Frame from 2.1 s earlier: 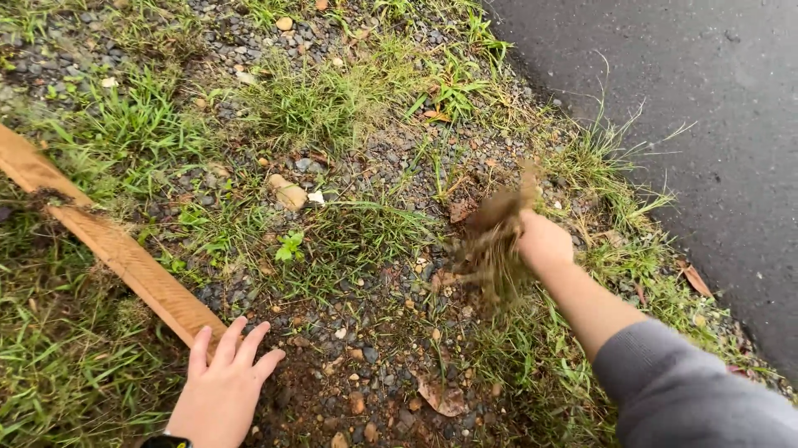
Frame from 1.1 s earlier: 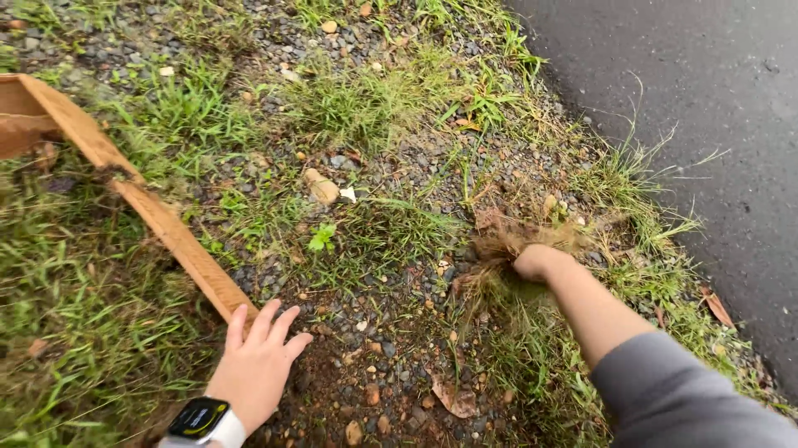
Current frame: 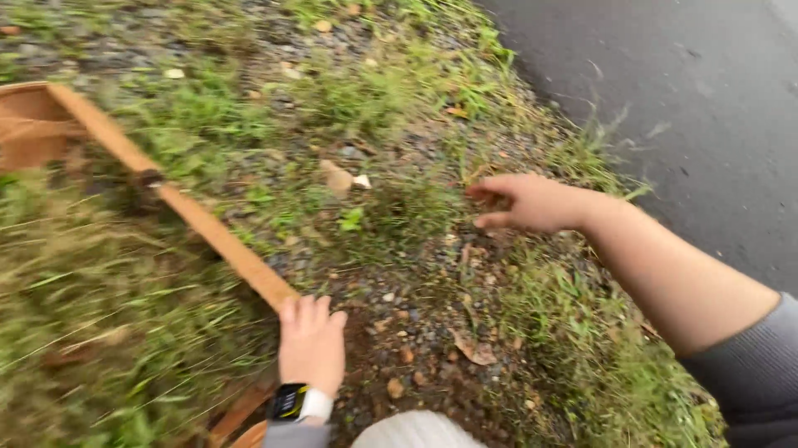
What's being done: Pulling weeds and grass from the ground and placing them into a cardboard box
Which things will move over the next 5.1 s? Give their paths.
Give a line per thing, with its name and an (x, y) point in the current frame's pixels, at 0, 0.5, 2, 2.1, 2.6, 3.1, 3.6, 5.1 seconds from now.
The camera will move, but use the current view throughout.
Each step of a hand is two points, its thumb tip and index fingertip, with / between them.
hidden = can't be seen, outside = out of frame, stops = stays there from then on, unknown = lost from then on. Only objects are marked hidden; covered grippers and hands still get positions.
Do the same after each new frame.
small weed clump with muddy roots: hidden (541, 281) (533, 204) (490, 284) (486, 263) hidden hidden hidden
small green grass sprig: hidden hidden hidden hidden hidden hidden (456, 278) (415, 296)
left hand: (335, 329)/(342, 321) (332, 333)/(356, 316) (323, 340)/(357, 326) (324, 341)/(357, 326) (375, 351)/(402, 338) (386, 355)/(408, 344) (324, 323)/(346, 307) (331, 325)/(340, 311)
right hand: (476, 226)/(463, 194) (522, 258)/(538, 238) (549, 232)/(545, 246) (523, 281)/(518, 282) (488, 253)/(482, 257) (448, 283)/(452, 267) (474, 303)/(458, 303) (414, 303)/(421, 294)

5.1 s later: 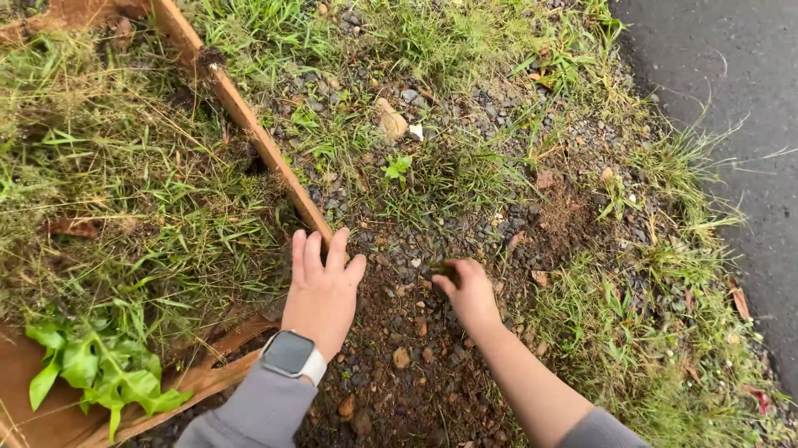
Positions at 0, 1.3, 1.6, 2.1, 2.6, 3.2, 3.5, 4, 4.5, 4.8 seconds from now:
small green grass sprig: (440, 269) (404, 177) hidden hidden hidden hidden hidden hidden hidden hidden
left hand: (342, 274)/(357, 261) (342, 279)/(348, 264) (338, 285)/(344, 271) (343, 282)/(350, 271) (342, 286)/(349, 274) stops
right hand: (437, 275)/(446, 268) (381, 201)/(387, 191) (268, 238)/(247, 194) (487, 269)/(492, 246) (491, 282)/(484, 285) (494, 279)/(492, 281) (475, 317)/(476, 316) (480, 332)/(473, 329) (503, 294)/(513, 287) (516, 284)/(515, 284)

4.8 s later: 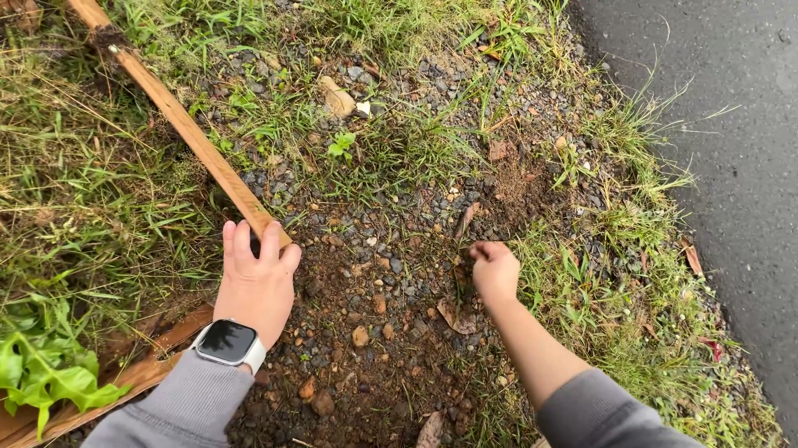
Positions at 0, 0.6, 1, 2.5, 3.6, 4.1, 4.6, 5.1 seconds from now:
left hand: (281, 265)/(287, 254) (283, 266)/(290, 254) (284, 263)/(290, 254) (263, 315)/(304, 274) (303, 277)/(307, 248) (294, 272)/(297, 246) (291, 271)/(294, 248) (291, 273)/(289, 248)
right hand: (470, 254)/(469, 254) (463, 248)/(461, 246) (485, 249)/(473, 242) (495, 279)/(483, 280) (488, 309)/(478, 305) (499, 291)/(494, 266) (521, 298)/(507, 282) (504, 293)/(501, 294)

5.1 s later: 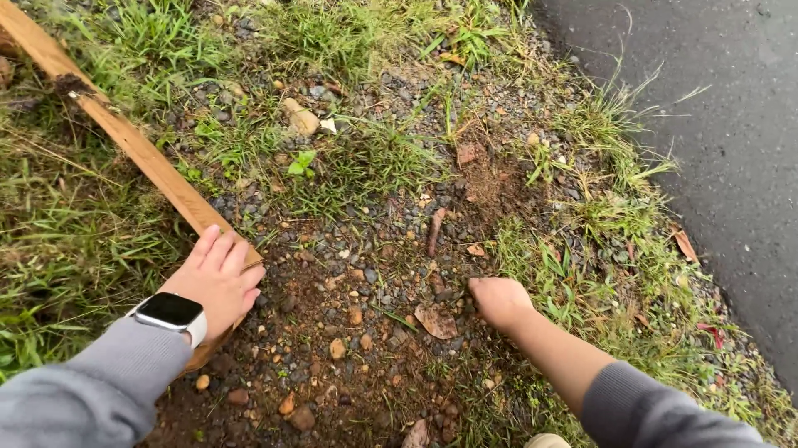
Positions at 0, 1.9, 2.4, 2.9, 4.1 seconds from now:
left hand: (259, 293)/(258, 269) (255, 294)/(273, 266) (261, 270)/(280, 266) (254, 277)/(272, 265) (245, 294)/(265, 267)

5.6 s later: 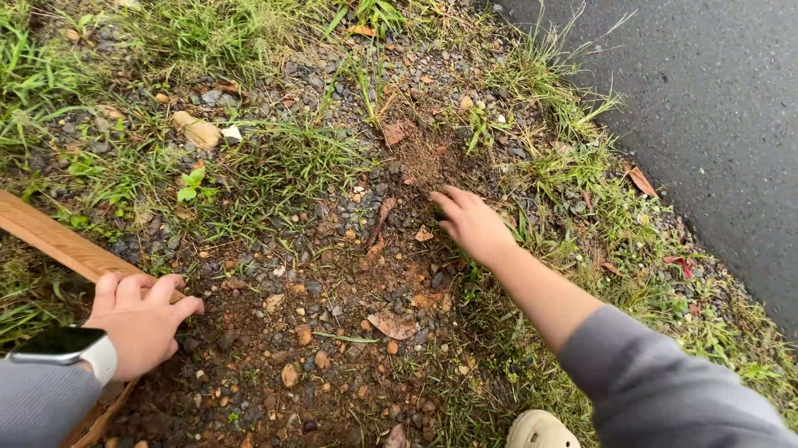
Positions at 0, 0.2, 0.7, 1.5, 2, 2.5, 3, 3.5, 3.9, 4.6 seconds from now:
right hand: (441, 224)/(435, 196) (449, 224)/(440, 207) (475, 227)/(469, 222) (437, 255)/(454, 201) (476, 239)/(462, 222) (469, 234)/(465, 233) (477, 245)/(481, 254) (453, 236)/(461, 198) (463, 228)/(461, 214) (462, 220)/(458, 218)

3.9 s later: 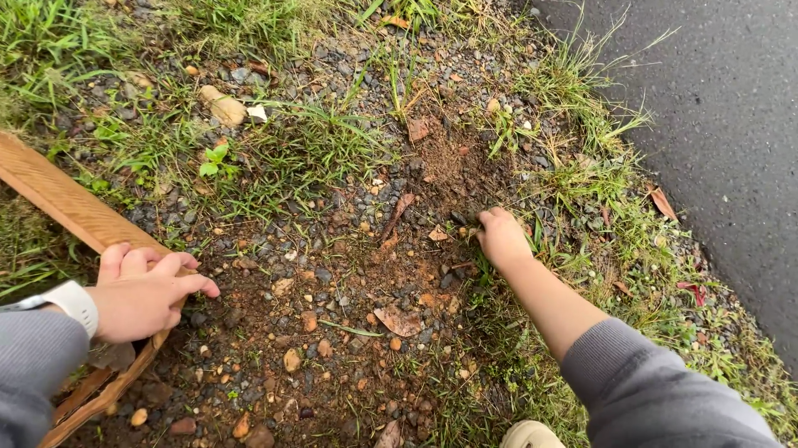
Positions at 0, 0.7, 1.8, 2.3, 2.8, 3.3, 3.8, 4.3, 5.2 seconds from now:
small green grass tuft: hidden hidden hidden hidden (492, 272) (516, 237) (488, 283) (480, 289) (463, 223)
left hand: (170, 316)/(209, 301) (171, 315)/(214, 296) (169, 315)/(213, 299) (174, 317)/(210, 301) (169, 312)/(213, 298) (175, 313)/(213, 299) (176, 317)/(210, 300) (174, 316)/(211, 297) (227, 336)/(245, 310)
right hand: (480, 234)/(478, 219) (480, 225)/(476, 223) (479, 235)/(477, 242) (461, 264)/(496, 233) (501, 267)/(492, 271) (524, 250)/(524, 256) (509, 307)/(495, 267) (497, 306)/(494, 303) (476, 259)/(481, 250)

